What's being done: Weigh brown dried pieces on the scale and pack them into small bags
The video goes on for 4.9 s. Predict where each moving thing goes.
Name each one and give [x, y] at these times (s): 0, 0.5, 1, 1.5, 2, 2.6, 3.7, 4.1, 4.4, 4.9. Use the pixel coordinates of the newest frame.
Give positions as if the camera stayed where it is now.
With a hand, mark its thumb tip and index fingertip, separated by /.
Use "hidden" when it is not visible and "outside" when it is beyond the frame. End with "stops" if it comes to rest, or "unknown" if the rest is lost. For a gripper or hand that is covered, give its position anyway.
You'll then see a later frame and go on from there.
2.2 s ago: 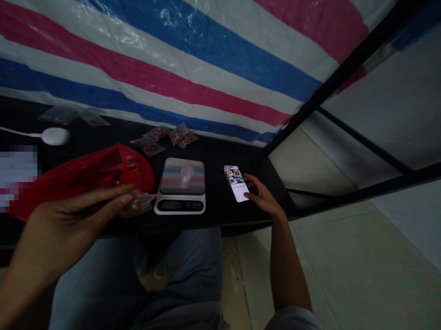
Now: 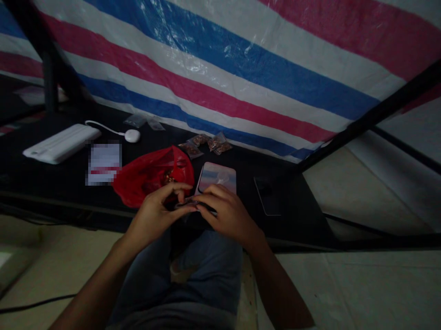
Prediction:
small clear zip bag: [188, 202] [177, 189] [155, 166] [156, 164] [173, 145] [233, 155] hidden hidden hidden hidden
small clear zip bag: [216, 141] [216, 141] [216, 141] [216, 141] [216, 141] [220, 142] [228, 157] [225, 161] [223, 162] [224, 166]
left hand: [194, 206]/[190, 190] [178, 201]/[180, 182] [151, 172]/[152, 161] [151, 163]/[159, 158] [184, 152]/[174, 152] [236, 131]/[234, 126] [242, 149]/[229, 158] [234, 156]/[228, 163] [231, 157]/[224, 164] [229, 162]/[219, 160]
right hand: [198, 208]/[190, 204] [190, 194]/[184, 195] [233, 149]/[231, 145] [232, 156]/[229, 152] [244, 151]/[240, 150] [257, 146]/[253, 147] [236, 152]/[231, 160] [228, 160]/[227, 161] [228, 160]/[226, 163] [232, 161]/[232, 166]

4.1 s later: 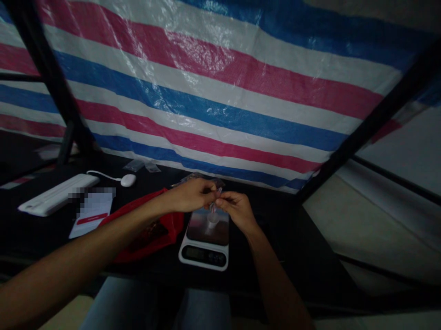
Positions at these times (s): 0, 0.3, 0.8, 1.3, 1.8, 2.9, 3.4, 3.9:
small clear zip bag: [214, 200] [213, 201] [213, 205] [171, 197] [145, 207] hidden [145, 208] [148, 207]
left hand: [219, 196]/[215, 203] [216, 197]/[211, 205] [214, 204]/[205, 201] [177, 208]/[178, 202] [139, 212]/[142, 202] unknown
right hand: [214, 201]/[214, 201] [213, 200]/[213, 203] [217, 201]/[219, 206] [223, 195]/[220, 199] [219, 196]/[216, 201] [217, 197]/[215, 202] [216, 197]/[214, 204] [210, 201]/[210, 206]

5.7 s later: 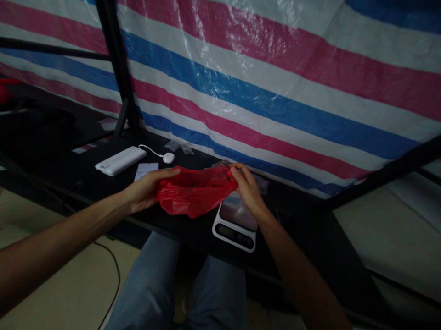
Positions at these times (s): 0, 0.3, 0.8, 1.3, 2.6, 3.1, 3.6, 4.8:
red plastic bag of dried pieces: [196, 191] [192, 194] [186, 198] [190, 195] [189, 197] [196, 201] [195, 198] [192, 201]
left hand: [179, 173]/[185, 173] [178, 193]/[184, 175] [184, 194]/[192, 190] unknown
right hand: [229, 171]/[227, 169] [224, 188]/[228, 167] [205, 190]/[202, 192] [214, 182]/[227, 191] [214, 208]/[218, 202] [208, 199]/[208, 202] unknown

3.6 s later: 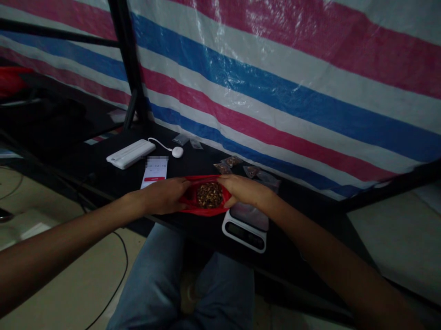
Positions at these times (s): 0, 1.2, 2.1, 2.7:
small clear zip bag: [223, 168] [223, 168] [231, 159] [212, 177]
left hand: [188, 207]/[192, 195] [202, 196]/[211, 185] [217, 171]/[211, 179] [216, 174]/[207, 184]

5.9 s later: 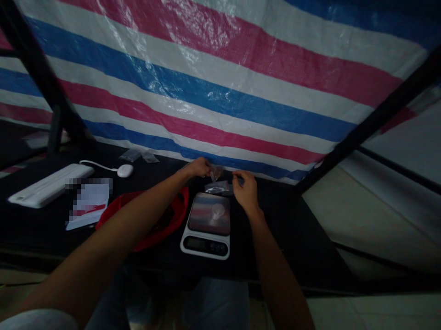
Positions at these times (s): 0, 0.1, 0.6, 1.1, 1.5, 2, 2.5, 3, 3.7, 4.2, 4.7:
small clear zip bag: hidden [213, 167] [206, 190] [202, 199] [204, 201] [197, 200] [144, 202] [140, 206] [139, 208] [145, 207] [148, 203]
right hand: [235, 176]/[231, 175] [233, 174]/[229, 173] [206, 188]/[207, 195] [201, 197]/[204, 205] [207, 201]/[211, 210] [203, 198]/[208, 207] [226, 180]/[226, 190] [227, 180]/[228, 189] [241, 176]/[241, 187] [274, 218]/[275, 220] [269, 233]/[283, 241]

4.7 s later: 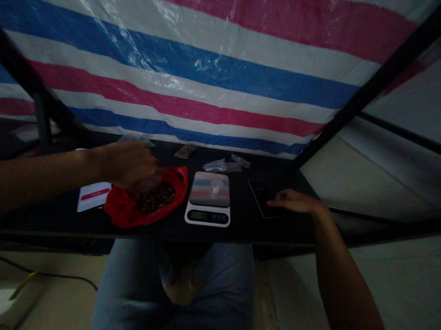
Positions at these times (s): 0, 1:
left hand: [145, 181]/[149, 175] [149, 184]/[153, 185]

